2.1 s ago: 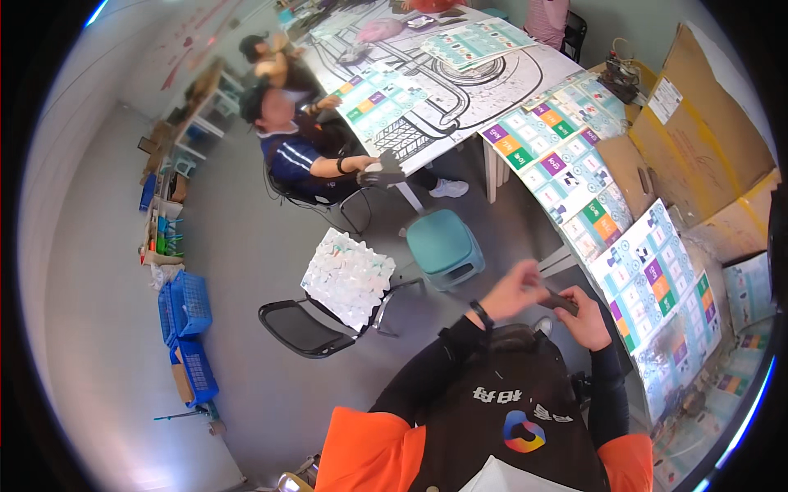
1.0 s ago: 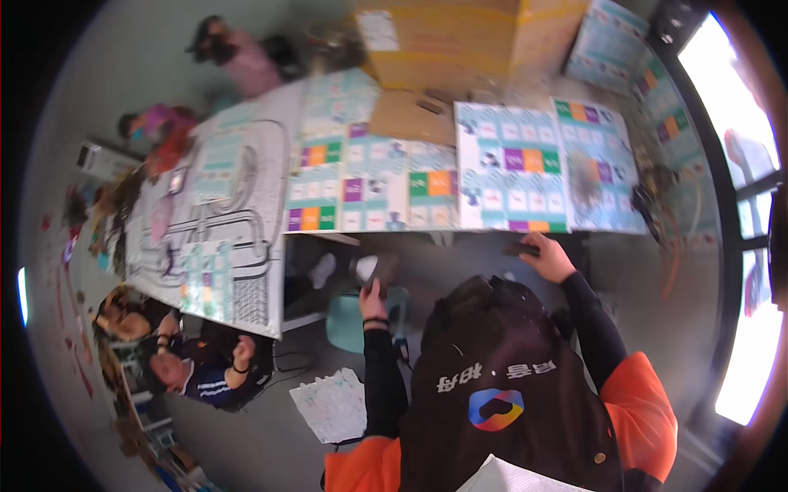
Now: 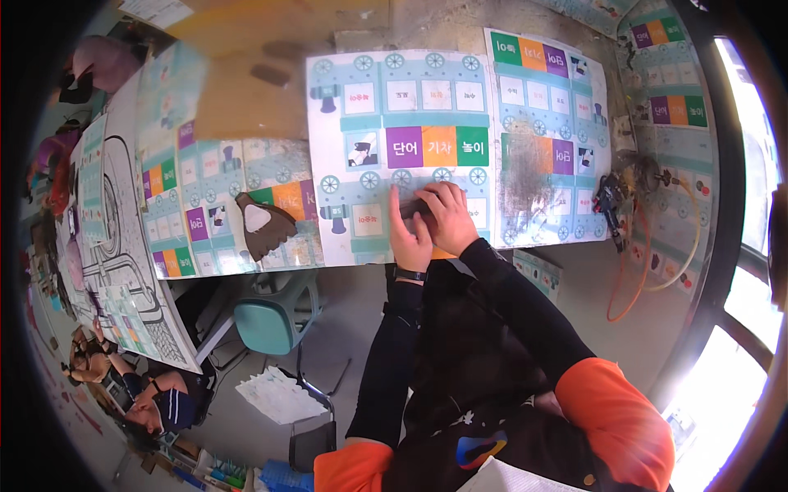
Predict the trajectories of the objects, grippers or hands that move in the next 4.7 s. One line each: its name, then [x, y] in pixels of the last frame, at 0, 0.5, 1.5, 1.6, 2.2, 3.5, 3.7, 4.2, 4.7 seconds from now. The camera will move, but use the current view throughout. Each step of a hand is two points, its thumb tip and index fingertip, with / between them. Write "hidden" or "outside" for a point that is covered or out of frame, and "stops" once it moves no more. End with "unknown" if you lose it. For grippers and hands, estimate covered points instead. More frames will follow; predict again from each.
stack of brown strips: [419, 210] [414, 212] [434, 227] [435, 228] [465, 242] [472, 195] [469, 196] [476, 188] [477, 181]
left hand: [417, 213]/[394, 188] [410, 227]/[392, 193] [418, 240]/[415, 222] [418, 239]/[414, 220] [464, 258]/[452, 240] [463, 195]/[465, 177] [466, 184]/[469, 173] [459, 195]/[458, 175] [473, 229]/[482, 206]
right hand: [423, 216]/[419, 193] [424, 225]/[415, 203] [449, 234]/[448, 222] [448, 241]/[446, 228] [487, 261]/[467, 245] [471, 204]/[475, 194] [471, 203]/[476, 192] [489, 197]/[493, 182] [501, 198]/[499, 177]

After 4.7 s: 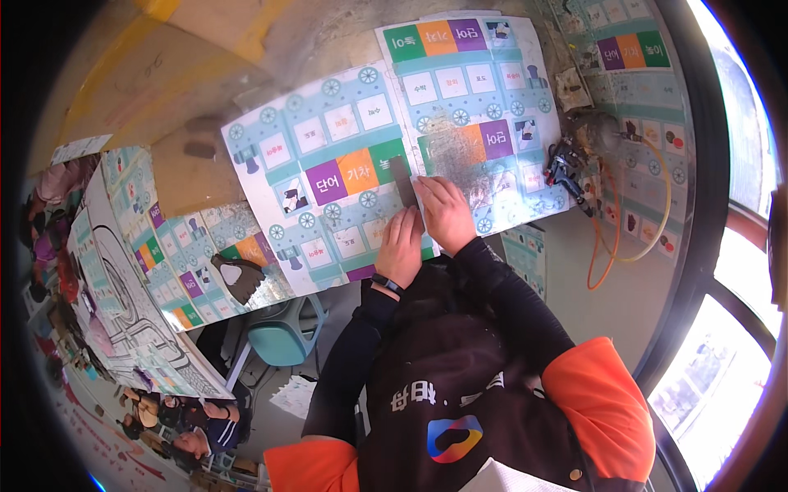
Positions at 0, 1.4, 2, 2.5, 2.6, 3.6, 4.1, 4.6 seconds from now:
black spray gun with hoses: [566, 172] [566, 172] [566, 172] [560, 164] [559, 163] [443, 180] [434, 184] [436, 199]
left hand: [414, 235]/[417, 212] [360, 226]/[358, 207] [366, 238]/[365, 219] [418, 232]/[414, 207] [418, 230]/[413, 206] [425, 227]/[419, 203] stops
right hand: [433, 202]/[424, 184] [384, 198]/[392, 157] [376, 183]/[392, 144] [561, 186]/[570, 163] [561, 188]/[570, 163] [457, 192]/[449, 176] [451, 180]/[444, 169] [455, 193]/[447, 182]

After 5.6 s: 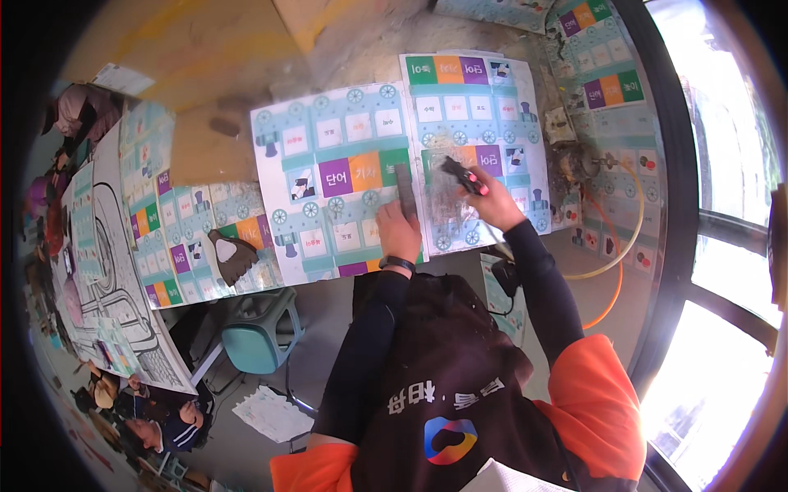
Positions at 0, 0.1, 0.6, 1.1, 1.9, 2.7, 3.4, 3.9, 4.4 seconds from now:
stack of brown strips: [406, 194] [403, 195] [401, 193] [416, 190] [122, 230] [116, 234] stops
black spray gun with hoses: [464, 176] [490, 183] [558, 199] [554, 200] hidden [550, 207] stops
stack of brown strips: [224, 125] [224, 125] [224, 125] [224, 125] [224, 125] [236, 123] [226, 129] [293, 232] hidden
left hand: [412, 218]/[403, 204] [407, 211]/[394, 200] [403, 209]/[388, 203] [406, 200]/[397, 198] [132, 236]/[131, 237] [157, 295]/[152, 289] [167, 282]/[164, 274] [280, 260]/[260, 238] [367, 223]/[365, 216]
right hand: [471, 196]/[465, 180] [496, 202]/[493, 182] [550, 216]/[560, 197] [548, 213]/[558, 196] [374, 203]/[369, 185] [259, 116]/[261, 104] [245, 139]/[240, 123] [298, 236]/[299, 228] [381, 222]/[375, 212]

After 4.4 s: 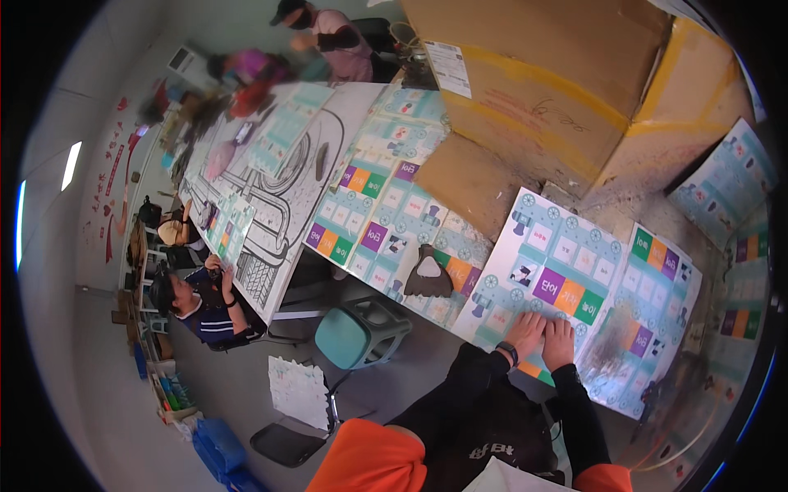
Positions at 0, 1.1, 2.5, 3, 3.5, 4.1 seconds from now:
left hand: [538, 330]/[539, 324] [541, 334]/[544, 314] [537, 329]/[539, 311] [527, 341]/[532, 316] [527, 338]/[525, 310] [530, 331]/[530, 308]

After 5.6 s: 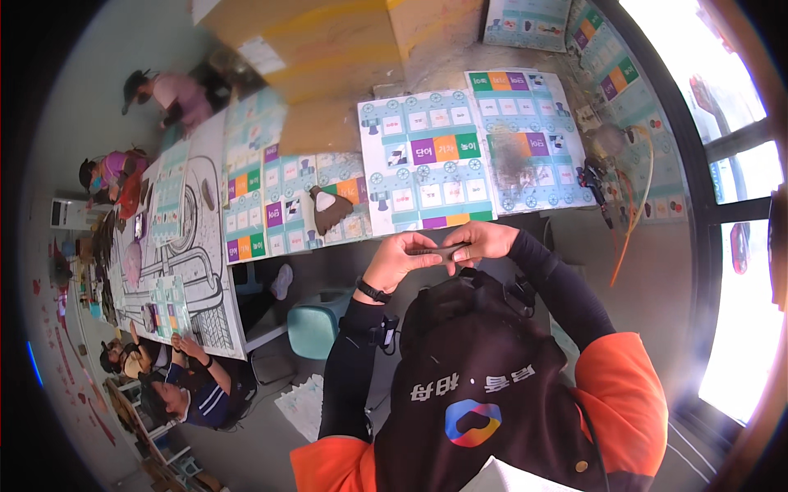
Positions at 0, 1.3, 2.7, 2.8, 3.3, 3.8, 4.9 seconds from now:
black spray gun with hoses: [593, 186] [593, 186] [593, 186] [593, 186] [593, 186] [591, 180] [503, 153]
stack of brown strips: [437, 251] [472, 187] [478, 188] [479, 186] [479, 176] stops
left hand: [436, 257]/[433, 246] [468, 191]/[468, 186] [475, 179]/[464, 152] [476, 178]/[467, 152] [482, 194]/[484, 184] [485, 202]/[483, 187] [491, 201]/[485, 186]
right hand: [452, 255]/[449, 263] [485, 186]/[475, 193] [479, 186]/[484, 188] [480, 185]/[487, 187] [486, 186]/[489, 186] [585, 204]/[593, 183] [508, 167]/[504, 165]

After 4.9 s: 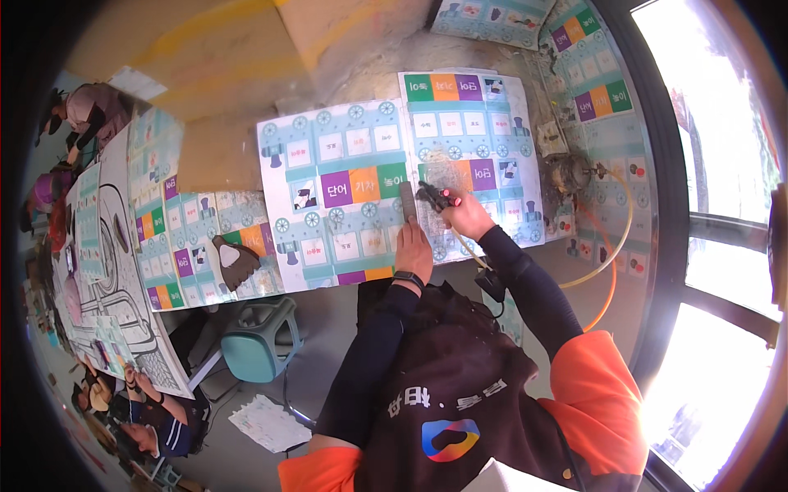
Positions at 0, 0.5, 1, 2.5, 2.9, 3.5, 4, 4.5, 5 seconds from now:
stack of brown foot-shaped cutouts: [236, 262] [236, 262] [236, 262] [236, 262] [236, 262] [236, 262] [244, 259] [252, 268] [306, 253]
black spray gun with hoses: [438, 198] [438, 192] [436, 209] [541, 206] [540, 210] [537, 216] [535, 224] stops
stack of brown strips: [409, 204] [410, 205] hidden [397, 207] [187, 228] [119, 236] [117, 246] stops
right hand: [443, 211]/[439, 205] [444, 205]/[442, 202] [444, 219]/[440, 216] [531, 223]/[543, 210] [540, 235]/[545, 214] [408, 261]/[403, 235] [269, 262]/[271, 239] [270, 277]/[264, 250] [323, 274]/[329, 257]

